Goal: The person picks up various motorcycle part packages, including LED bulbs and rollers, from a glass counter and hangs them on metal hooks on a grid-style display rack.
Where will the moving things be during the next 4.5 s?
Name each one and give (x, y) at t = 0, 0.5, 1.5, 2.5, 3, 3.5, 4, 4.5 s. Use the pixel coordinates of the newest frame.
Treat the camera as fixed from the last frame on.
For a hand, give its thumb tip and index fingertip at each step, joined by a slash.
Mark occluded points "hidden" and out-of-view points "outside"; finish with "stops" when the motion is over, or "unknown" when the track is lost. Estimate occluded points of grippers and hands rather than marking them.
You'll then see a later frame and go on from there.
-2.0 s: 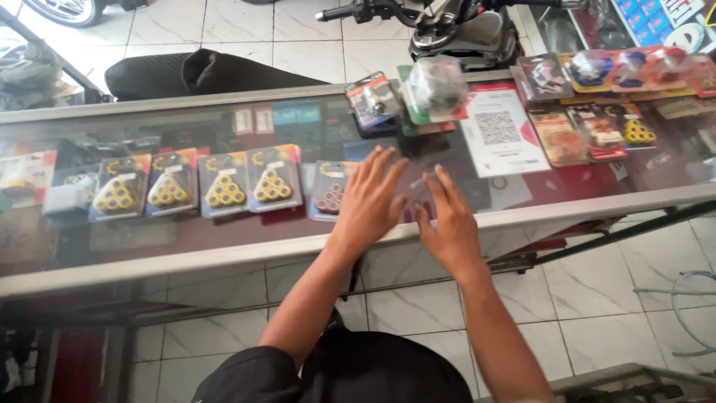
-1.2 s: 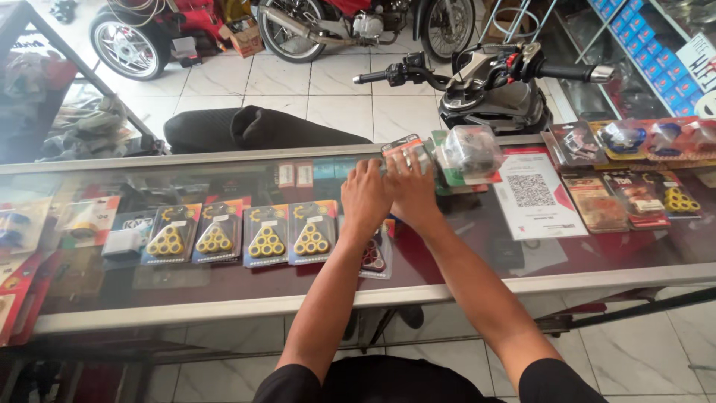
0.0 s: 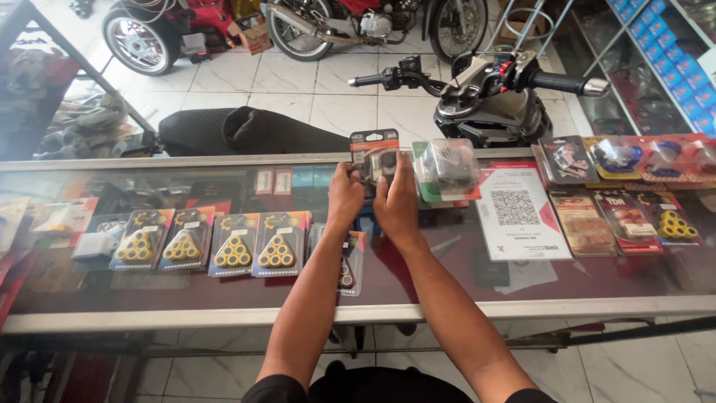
black and orange Osram LED bulb pack: (376, 160) (377, 165) (584, 380) outside outside outside hidden hidden
left hand: (354, 173)/(353, 170) (355, 165)/(360, 164) (537, 346)/(567, 296) outside outside outside unknown
right hand: (383, 180)/(398, 152) (397, 182)/(404, 150) outside/(626, 395) outside outside outside unknown

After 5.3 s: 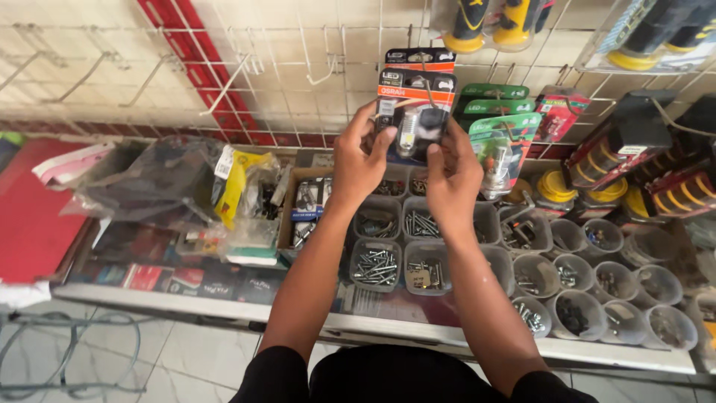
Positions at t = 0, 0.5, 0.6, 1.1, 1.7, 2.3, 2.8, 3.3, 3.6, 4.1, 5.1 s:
black and orange Osram LED bulb pack: (412, 115) (407, 87) (407, 87) (411, 89) (411, 89) (409, 89) (424, 91) (424, 91) (424, 91) hidden hidden
left hand: (395, 126)/(384, 101) (385, 96)/(373, 92) (384, 94)/(374, 88) (386, 102)/(370, 98) (380, 108)/(365, 99) (382, 115)/(364, 103) (380, 168)/(368, 142) (373, 247)/(359, 219) (363, 307)/(344, 282) outside outside
right hand: (433, 145)/(447, 114) (395, 140)/(421, 95) (392, 139)/(419, 96) (393, 139)/(430, 98) (394, 144)/(432, 101) (390, 155)/(429, 111) (394, 196)/(399, 161) (391, 255)/(380, 221) (379, 312)/(361, 279) outside outside

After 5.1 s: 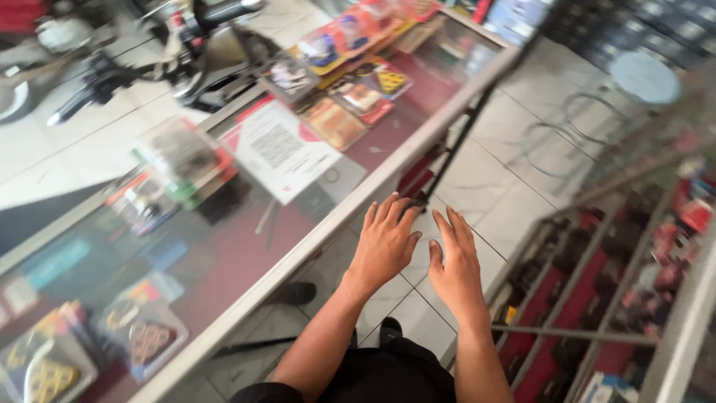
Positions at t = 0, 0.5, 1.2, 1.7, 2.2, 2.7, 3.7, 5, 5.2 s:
black and orange Osram LED bulb pack: (142, 201) (142, 201) (142, 201) (142, 201) (10, 192) (20, 224) (55, 241) (107, 243) (134, 245)
left hand: (417, 235)/(416, 207) (368, 233)/(356, 208) (186, 244)/(160, 223) (101, 243)/(67, 225) (113, 257)/(79, 245) (86, 260)/(69, 246) (110, 235)/(62, 238) (137, 232)/(147, 222) (162, 235)/(173, 224)
right hand: (433, 243)/(436, 211) (387, 232)/(376, 202) (218, 237)/(190, 216) (134, 234)/(102, 214) (81, 217)/(57, 197) (90, 234)/(73, 221) (135, 232)/(125, 209) (168, 221)/(168, 226) (189, 230)/(190, 228)

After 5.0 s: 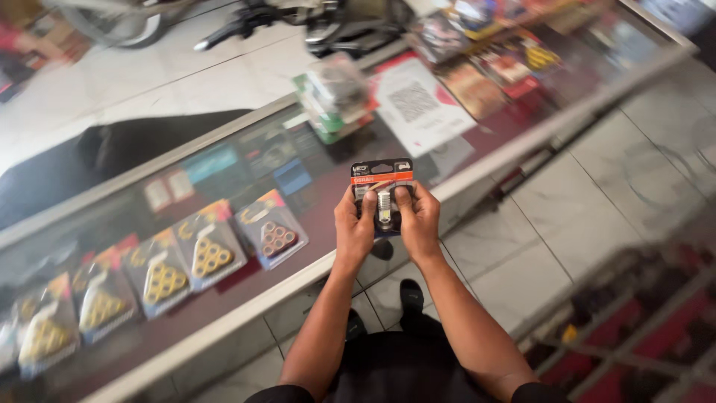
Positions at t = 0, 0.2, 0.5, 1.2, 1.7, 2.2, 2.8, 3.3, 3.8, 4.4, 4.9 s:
black and orange Osram LED bulb pack: (384, 197) (405, 205) (445, 222) (678, 334) outside outside outside hidden hidden hidden hidden
left hand: (372, 189)/(377, 181) (392, 198)/(397, 189) (434, 211)/(442, 207) (636, 305)/(634, 305) outside outside outside unknown
right hand: (398, 186)/(390, 190) (422, 201)/(413, 198) (463, 221)/(453, 217) (689, 341)/(668, 324) outside outside outside unknown

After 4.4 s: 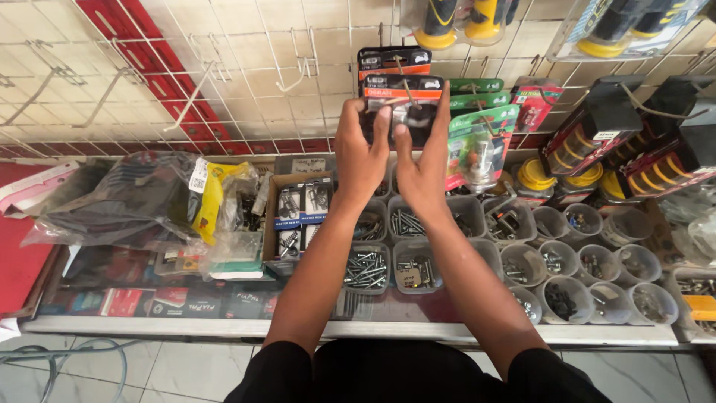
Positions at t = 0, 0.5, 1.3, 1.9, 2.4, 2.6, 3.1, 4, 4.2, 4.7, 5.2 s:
black and orange Osram LED bulb pack: (402, 113) (402, 109) (400, 105) (400, 99) (399, 96) (398, 96) (412, 104) stops
left hand: (387, 110)/(372, 107) (388, 109)/(368, 98) (388, 112)/(362, 98) (401, 99)/(398, 67) (399, 106)/(384, 72) (398, 108)/(382, 74) (389, 131)/(374, 100) (369, 212)/(361, 185) (375, 231)/(365, 205) (416, 323)/(397, 302) outside
right hand: (400, 126)/(449, 82) (403, 120)/(455, 78) (399, 144)/(438, 99) (388, 153)/(410, 104) (385, 156)/(414, 104) (385, 157)/(413, 106) (391, 171)/(410, 123) (381, 219)/(376, 189) (387, 238)/(378, 206) (434, 323)/(418, 293) outside

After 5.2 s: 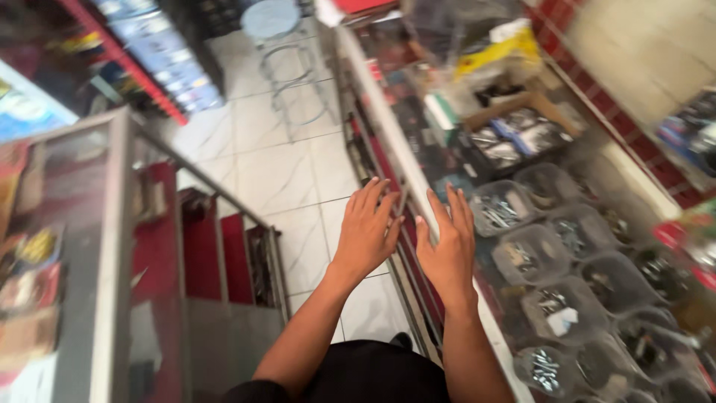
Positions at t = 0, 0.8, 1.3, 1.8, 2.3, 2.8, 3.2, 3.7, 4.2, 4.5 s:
left hand: (399, 219)/(395, 193) (182, 345)/(161, 332) outside outside outside outside outside outside outside outside
right hand: (420, 219)/(429, 190) (194, 338)/(181, 311) outside outside outside outside outside outside outside outside/(26, 374)

